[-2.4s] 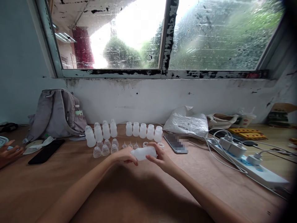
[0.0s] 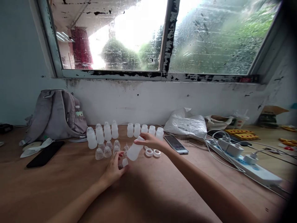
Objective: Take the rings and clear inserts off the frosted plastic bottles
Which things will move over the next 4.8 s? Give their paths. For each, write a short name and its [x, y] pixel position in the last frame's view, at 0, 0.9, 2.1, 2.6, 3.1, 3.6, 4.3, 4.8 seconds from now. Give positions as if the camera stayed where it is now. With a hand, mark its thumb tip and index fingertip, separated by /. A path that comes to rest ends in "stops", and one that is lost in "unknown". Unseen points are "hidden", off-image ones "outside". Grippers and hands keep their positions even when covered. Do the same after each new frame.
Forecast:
frosted plastic bottle: [135, 149] [121, 150] [123, 130] stops
white screw ring: [125, 162] [116, 177] [119, 172] [119, 172] [121, 176] [125, 173] [126, 173] [137, 171]
clear silicone nipple: [121, 164] [116, 174] [119, 171] [120, 171] [125, 176] [127, 173] [131, 169] [137, 157]
left hand: [127, 164]/[124, 154] [120, 153]/[119, 148] [121, 172]/[123, 168] [117, 169]/[122, 170] [120, 173]/[122, 172] [124, 179]/[128, 169] [126, 179]/[125, 172] [123, 179]/[128, 173]
right hand: [135, 142]/[143, 143] [126, 140]/[127, 142] [124, 126]/[122, 124] [129, 169]/[123, 162] [128, 181]/[127, 177] [132, 178]/[132, 178] [134, 171]/[134, 171] [141, 155]/[138, 154]

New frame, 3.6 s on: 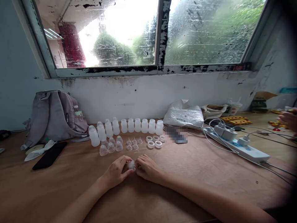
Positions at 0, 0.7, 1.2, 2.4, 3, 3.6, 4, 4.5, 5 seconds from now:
clear dome cap: [115, 119] [115, 119] [115, 119] [115, 119] [115, 119] [115, 119] [115, 119] [115, 119] [119, 130]
white screw ring: [131, 165] [132, 165] [142, 162] [142, 162] [142, 162] [158, 150] [166, 144] [165, 143] [167, 144]
white screw ring: [116, 122] [116, 122] [116, 122] [116, 122] [116, 122] [116, 122] [116, 122] [116, 122] [121, 133]
clear silicone nipple: [133, 165] [136, 161] [141, 150] [142, 146] stops
left hand: [131, 171]/[133, 162] [132, 170]/[130, 164] [130, 170]/[134, 165] [129, 170]/[132, 167] [129, 170]/[132, 167] [130, 169]/[133, 167] [130, 169]/[133, 167] [123, 143]/[126, 142] [118, 120]/[117, 116]
right hand: [138, 169]/[137, 169] [139, 162]/[139, 163] [144, 148]/[141, 147] [143, 142]/[141, 143] [141, 142]/[140, 142] [161, 151]/[158, 151] [168, 146]/[167, 145] [161, 145]/[157, 143] [151, 153]/[148, 151]

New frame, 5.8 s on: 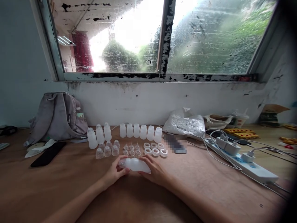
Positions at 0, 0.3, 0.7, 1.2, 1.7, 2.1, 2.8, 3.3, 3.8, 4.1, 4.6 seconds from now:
frosted plastic bottle: [140, 166] [140, 168] [140, 167] [138, 172] [154, 151] [149, 159] [146, 165] [145, 168] [150, 159] stops
clear dome cap: [123, 164] [121, 167] [120, 165] [116, 174] [87, 155] [91, 152] stops
white screw ring: [128, 164] [128, 167] [127, 166] [124, 174] [143, 146] [138, 156] [135, 164] [133, 166] [138, 157] [136, 158] [136, 156]
clear silicone nipple: [123, 164] [122, 167] [122, 165] [118, 174] [139, 144] [134, 154] hidden hidden [133, 156] stops
left hand: [128, 166]/[127, 158] [128, 170]/[127, 165] [126, 165]/[125, 166] [123, 174]/[124, 174] [91, 157]/[88, 151] [95, 156]/[90, 148] [136, 166]/[138, 160] [133, 169]/[135, 165] [135, 159]/[134, 154] [133, 152]/[130, 163] [131, 153]/[131, 152]

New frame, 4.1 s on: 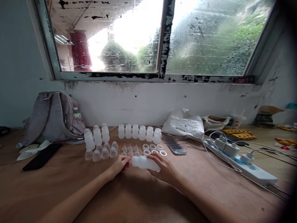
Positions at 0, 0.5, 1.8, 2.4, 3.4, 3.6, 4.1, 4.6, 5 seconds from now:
frosted plastic bottle: [148, 164] [148, 163] [147, 156] [124, 129] [115, 133] stops
white screw ring: [135, 161] [134, 159] [136, 169] [136, 169] [136, 169] [136, 168] [124, 163] [118, 166] [115, 154]
clear silicone nipple: [130, 160] [129, 158] [136, 167] [136, 167] [136, 167] [136, 166] [125, 162] [128, 160] [123, 160]
left hand: [132, 155]/[129, 166] [130, 156]/[129, 154] [141, 148]/[139, 143] [124, 124]/[122, 124] [115, 128]/[115, 127] [117, 127]/[117, 125] [129, 169]/[128, 160] [122, 164]/[121, 161] [116, 155]/[115, 151]
right hand: [151, 168]/[147, 158] [148, 170]/[148, 159] [151, 160]/[148, 155] [152, 157]/[149, 153] [142, 168]/[141, 161] [138, 169]/[138, 164] [130, 163]/[128, 163] [130, 160]/[130, 159] [124, 162]/[122, 159]

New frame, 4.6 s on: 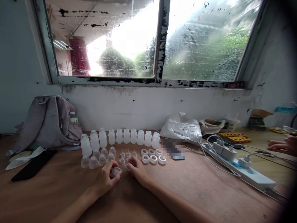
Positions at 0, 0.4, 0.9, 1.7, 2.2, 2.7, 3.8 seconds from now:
frosted plastic bottle: [103, 141] [103, 141] [103, 141] [103, 141] [103, 141] [103, 141] [144, 170]
clear dome cap: [102, 131] [102, 131] [102, 131] [102, 131] [102, 131] hidden [123, 174]
white screw ring: [116, 172] [113, 159] [112, 162] [131, 167] [145, 166] [147, 166] hidden
white screw ring: [103, 134] [103, 134] [103, 134] [103, 134] [103, 134] [103, 134] [131, 173]
left hand: [120, 170]/[119, 167] [114, 160]/[113, 156] [114, 159]/[112, 157] [123, 175]/[125, 162] [122, 175]/[126, 172] [106, 126]/[104, 122] [125, 177]/[126, 170]
right hand: [128, 165]/[128, 164] [123, 168]/[121, 164] [123, 167]/[122, 162] [137, 173]/[133, 170] [149, 168]/[146, 167] [152, 166]/[147, 165] [147, 165]/[145, 164]

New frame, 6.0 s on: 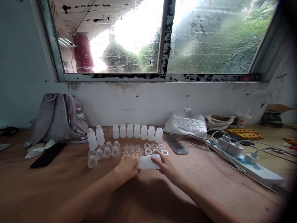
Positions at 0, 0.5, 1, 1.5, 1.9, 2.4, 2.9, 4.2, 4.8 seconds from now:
frosted plastic bottle: [150, 162] [145, 170] [147, 160] [149, 160] [150, 159] [150, 157] [151, 153] [149, 154] [135, 140]
white screw ring: [139, 163] [132, 173] [135, 161] [136, 159] [136, 159] [133, 157] [142, 167] [144, 172] [144, 172]
clear silicone nipple: hidden hidden [130, 161] [131, 159] [131, 158] [130, 157] [138, 166] [144, 170] [144, 170]
left hand: [140, 170]/[140, 160] [135, 186]/[135, 181] [134, 160]/[134, 165] [131, 154]/[130, 167] [129, 153]/[128, 160] [130, 153]/[127, 161] [141, 167]/[137, 164] [139, 161]/[138, 152] [135, 141]/[133, 132]
right hand: [152, 157]/[152, 159] [152, 176]/[145, 167] [155, 166]/[150, 159] [156, 163]/[152, 157] [155, 154]/[150, 152] [157, 151]/[153, 150] [160, 150]/[154, 150] [157, 151]/[148, 157] [158, 151]/[149, 151]

